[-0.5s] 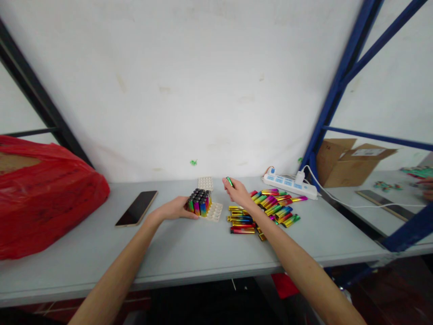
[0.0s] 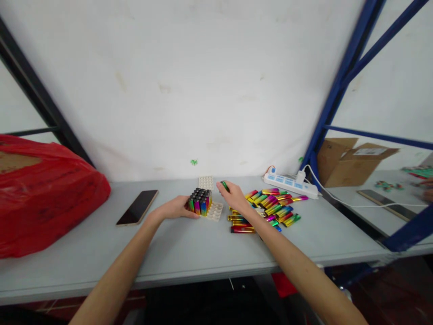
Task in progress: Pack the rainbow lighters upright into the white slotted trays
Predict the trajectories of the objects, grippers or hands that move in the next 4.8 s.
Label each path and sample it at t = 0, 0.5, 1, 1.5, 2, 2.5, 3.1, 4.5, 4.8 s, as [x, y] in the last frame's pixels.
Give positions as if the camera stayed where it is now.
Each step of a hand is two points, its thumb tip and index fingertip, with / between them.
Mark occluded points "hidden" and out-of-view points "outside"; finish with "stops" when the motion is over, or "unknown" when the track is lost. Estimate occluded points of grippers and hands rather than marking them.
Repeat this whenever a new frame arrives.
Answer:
green and gold lighter: [225, 187] [216, 195] [214, 198] [215, 197] [215, 197] [215, 197] [215, 197] hidden hidden
red and gold lighter: hidden hidden hidden hidden [230, 195] [232, 183] [233, 185] [216, 197] [214, 200]
right hand: [218, 184]/[221, 194] [214, 192]/[219, 198] [216, 198]/[219, 199] [241, 193]/[236, 189] [230, 194]/[226, 187] [227, 185]/[228, 181] [224, 180]/[231, 192] [211, 200]/[212, 195] [222, 200]/[226, 199]

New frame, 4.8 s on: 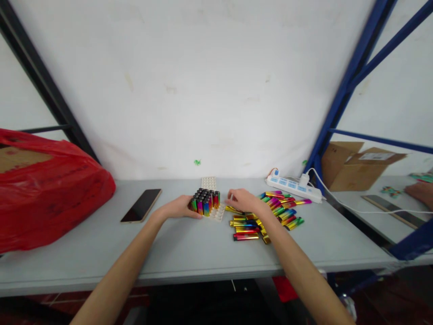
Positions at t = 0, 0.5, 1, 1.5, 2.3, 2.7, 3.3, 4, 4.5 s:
yellow-gold lighter: [232, 209] [232, 190] [227, 188] [228, 187] [228, 186] [216, 203] stops
right hand: [225, 201]/[228, 200] [225, 189]/[227, 190] [224, 182]/[224, 190] unknown

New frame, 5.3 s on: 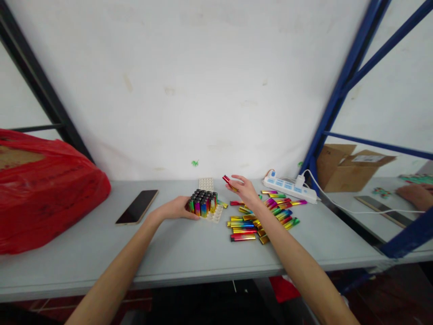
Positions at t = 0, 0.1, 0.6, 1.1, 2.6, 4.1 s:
red and gold lighter: [229, 182] [228, 183] [230, 187] [226, 188] [211, 208] [211, 207]
red and gold lighter: [237, 204] [237, 204] [237, 204] hidden [236, 203] [223, 195]
right hand: [230, 182]/[231, 177] [229, 182]/[229, 177] [229, 177]/[227, 190] [226, 179]/[224, 192] [231, 197]/[232, 192] [221, 186]/[225, 198]

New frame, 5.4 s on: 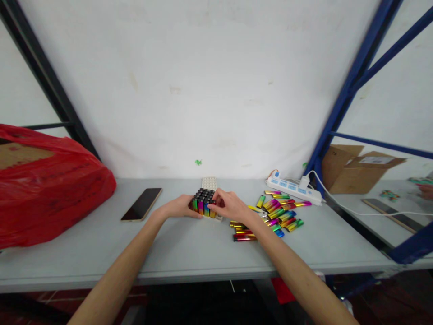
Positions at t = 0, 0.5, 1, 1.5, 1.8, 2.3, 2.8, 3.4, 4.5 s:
magenta and gold lighter: hidden hidden hidden hidden [233, 198] [234, 194] [231, 189] [232, 189] [224, 199]
right hand: [210, 207]/[213, 203] [210, 211]/[216, 207] [237, 183]/[238, 183] [250, 194]/[251, 190] [230, 201]/[227, 197] [232, 198]/[229, 188] [226, 186]/[226, 192] [231, 181]/[229, 196] [221, 190]/[226, 198]

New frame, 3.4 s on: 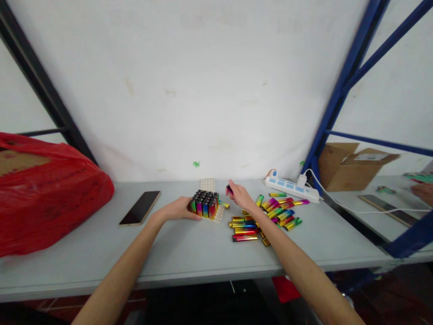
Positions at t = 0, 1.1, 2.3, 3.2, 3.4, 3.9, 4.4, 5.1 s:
blue, green and gold lighter: [225, 205] [225, 205] [230, 201] [233, 188] [233, 188] [229, 192] [221, 204] [220, 205]
magenta and gold lighter: [230, 190] [223, 200] [222, 201] [222, 201] [221, 201] [222, 201] hidden hidden
right hand: [229, 182]/[227, 197] [219, 192]/[224, 199] [228, 206]/[227, 201] [225, 185]/[232, 195] [226, 186]/[233, 195] [220, 187]/[220, 193] [215, 196]/[218, 196] [214, 199]/[218, 200]

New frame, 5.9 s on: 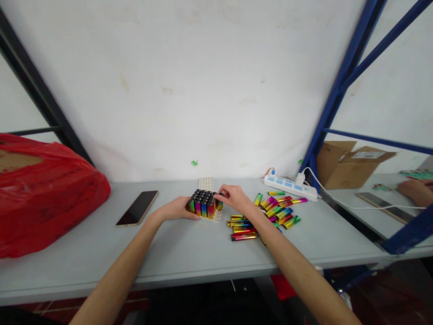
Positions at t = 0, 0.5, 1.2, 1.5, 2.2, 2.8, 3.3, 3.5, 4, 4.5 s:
magenta and gold lighter: hidden hidden hidden hidden [269, 190] [229, 185] [236, 188] [236, 191] [233, 195] [230, 191]
right hand: [215, 197]/[219, 196] [216, 194]/[217, 192] [252, 232]/[249, 208] [249, 219]/[246, 200] [264, 193]/[262, 191] [233, 178]/[230, 180] [230, 183]/[230, 191] [226, 186]/[237, 198] [225, 191]/[232, 203] [226, 190]/[224, 194]

